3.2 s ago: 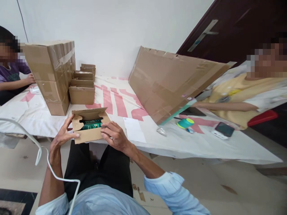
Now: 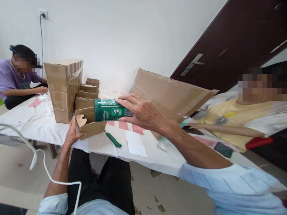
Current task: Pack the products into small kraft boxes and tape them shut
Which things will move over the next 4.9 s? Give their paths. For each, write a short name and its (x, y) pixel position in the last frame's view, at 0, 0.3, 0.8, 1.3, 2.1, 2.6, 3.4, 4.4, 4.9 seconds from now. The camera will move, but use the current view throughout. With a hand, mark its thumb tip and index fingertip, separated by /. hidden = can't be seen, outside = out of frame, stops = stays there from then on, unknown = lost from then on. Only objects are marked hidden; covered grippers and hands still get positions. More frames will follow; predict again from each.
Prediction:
small kraft box: (90, 121) (92, 121) (92, 121) (92, 121) (92, 121) (92, 121) (93, 121) (97, 131) (99, 131)
green canister: (112, 110) (113, 114) (113, 131) (112, 139) (117, 122) (118, 122) (70, 102) (90, 108) (90, 110)
left hand: (87, 133)/(76, 115) (99, 135)/(92, 120) (109, 142)/(104, 122) (106, 141)/(103, 129) (107, 123)/(106, 113) (115, 127)/(109, 113) (79, 115)/(68, 103) (83, 115)/(89, 104) (83, 114)/(90, 105)
right hand: (119, 118)/(113, 102) (118, 123)/(120, 109) (119, 138)/(115, 129) (118, 144)/(112, 136) (127, 130)/(123, 119) (127, 131)/(125, 118) (105, 119)/(101, 113) (112, 133)/(110, 136) (114, 134)/(112, 137)

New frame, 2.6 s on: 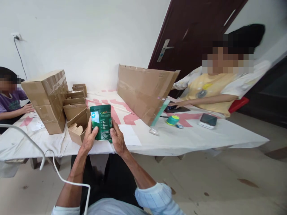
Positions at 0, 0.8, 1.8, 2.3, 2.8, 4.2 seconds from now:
small kraft box: (79, 127) (84, 127) (87, 135) (89, 134) (90, 134) (87, 135)
green canister: (101, 122) (52, 116) (80, 115) (82, 116) (80, 114) (77, 116)
left hand: (100, 128)/(94, 116) (63, 125)/(52, 117) (75, 123)/(79, 112) (76, 122)/(81, 112) (78, 118)/(77, 110) (68, 140)/(70, 135)
right hand: (111, 128)/(109, 117) (95, 122)/(91, 117) (101, 134)/(101, 137) (104, 134)/(103, 137) (105, 134)/(101, 137) (102, 140)/(95, 138)

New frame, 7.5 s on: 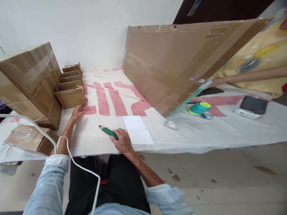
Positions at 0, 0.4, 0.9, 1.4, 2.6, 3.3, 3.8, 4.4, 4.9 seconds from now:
small kraft box: (31, 140) (31, 140) (39, 141) (76, 142) (84, 144) (92, 141) (87, 146) (88, 148) (88, 149)
green utility knife: (109, 133) (109, 132) (109, 133) (109, 132) hidden hidden (118, 141) stops
small white sticker: hidden hidden hidden hidden hidden (56, 165) (56, 165) (72, 152) (73, 154)
right hand: (112, 135)/(111, 133) (112, 136)/(112, 134) (111, 136)/(111, 134) (112, 135)/(112, 133) (100, 139)/(100, 130) (112, 133)/(110, 131) (97, 128)/(94, 126) (75, 144)/(78, 146) (76, 145)/(81, 149)

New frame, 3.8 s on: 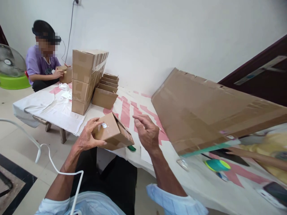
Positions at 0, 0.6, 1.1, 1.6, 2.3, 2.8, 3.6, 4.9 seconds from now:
small white sticker: (104, 125) (110, 126) (110, 127) (112, 125) (171, 133) (155, 137) (146, 133) (144, 136)
left hand: (105, 144)/(105, 123) (112, 147)/(109, 119) (113, 149)/(110, 121) (111, 146)/(107, 120) (104, 136)/(102, 118) (103, 134)/(102, 116) (103, 136)/(102, 117) (105, 141)/(104, 123)
right hand: (135, 120)/(131, 118) (111, 123)/(110, 126) (111, 124)/(112, 129) (114, 120)/(114, 125) (169, 133)/(168, 136) (154, 137)/(154, 139) (147, 134)/(145, 135) (144, 137)/(142, 137)

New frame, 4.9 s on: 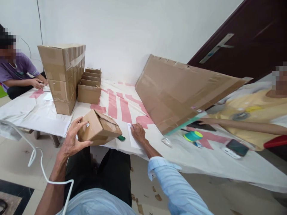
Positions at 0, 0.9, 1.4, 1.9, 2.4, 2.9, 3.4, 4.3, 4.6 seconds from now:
small kraft box: (99, 127) (89, 132) (90, 132) (90, 133) (89, 135) (87, 135) (89, 134) (92, 132) (92, 130)
green utility knife: (121, 138) (115, 131) (115, 130) (116, 120) (88, 127) (84, 129) (96, 128) (122, 126) (125, 120)
left hand: (91, 141)/(88, 123) (78, 139)/(71, 121) (76, 136)/(71, 126) (77, 136)/(74, 124) (77, 137)/(74, 124) (78, 138)/(75, 125) (78, 137)/(75, 124) (80, 136)/(76, 120) (80, 135)/(75, 118)
right hand: (132, 127)/(130, 127) (116, 133)/(116, 131) (116, 133)/(115, 132) (123, 121)/(119, 125) (96, 127)/(93, 128) (91, 129)/(89, 128) (100, 129)/(100, 128) (123, 128)/(121, 128) (126, 122)/(125, 121)

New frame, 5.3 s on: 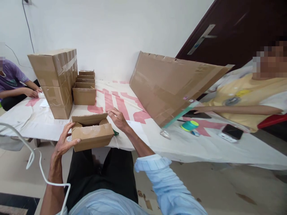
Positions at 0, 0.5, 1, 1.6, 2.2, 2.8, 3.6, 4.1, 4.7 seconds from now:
crumpled wad of clear tape: (165, 134) (165, 134) (165, 134) (165, 134) (165, 134) (166, 129) (164, 130) (162, 132) (161, 128)
strip of clear tape: hidden (97, 116) (90, 115) (99, 112) (119, 116) (167, 127) hidden hidden hidden
left hand: (80, 138)/(76, 123) (84, 130)/(82, 122) (85, 126)/(86, 121) (86, 126)/(87, 122) (86, 124)/(86, 120) (86, 122)/(85, 120) (86, 123)/(85, 120) (81, 124)/(79, 117) (84, 134)/(77, 115)
right hand: (107, 112)/(105, 114) (95, 117)/(95, 119) (96, 116)/(99, 119) (98, 111)/(100, 114) (118, 112)/(118, 116) (170, 124)/(166, 127) (166, 129)/(164, 131) (162, 130)/(161, 132) (157, 126)/(157, 123)

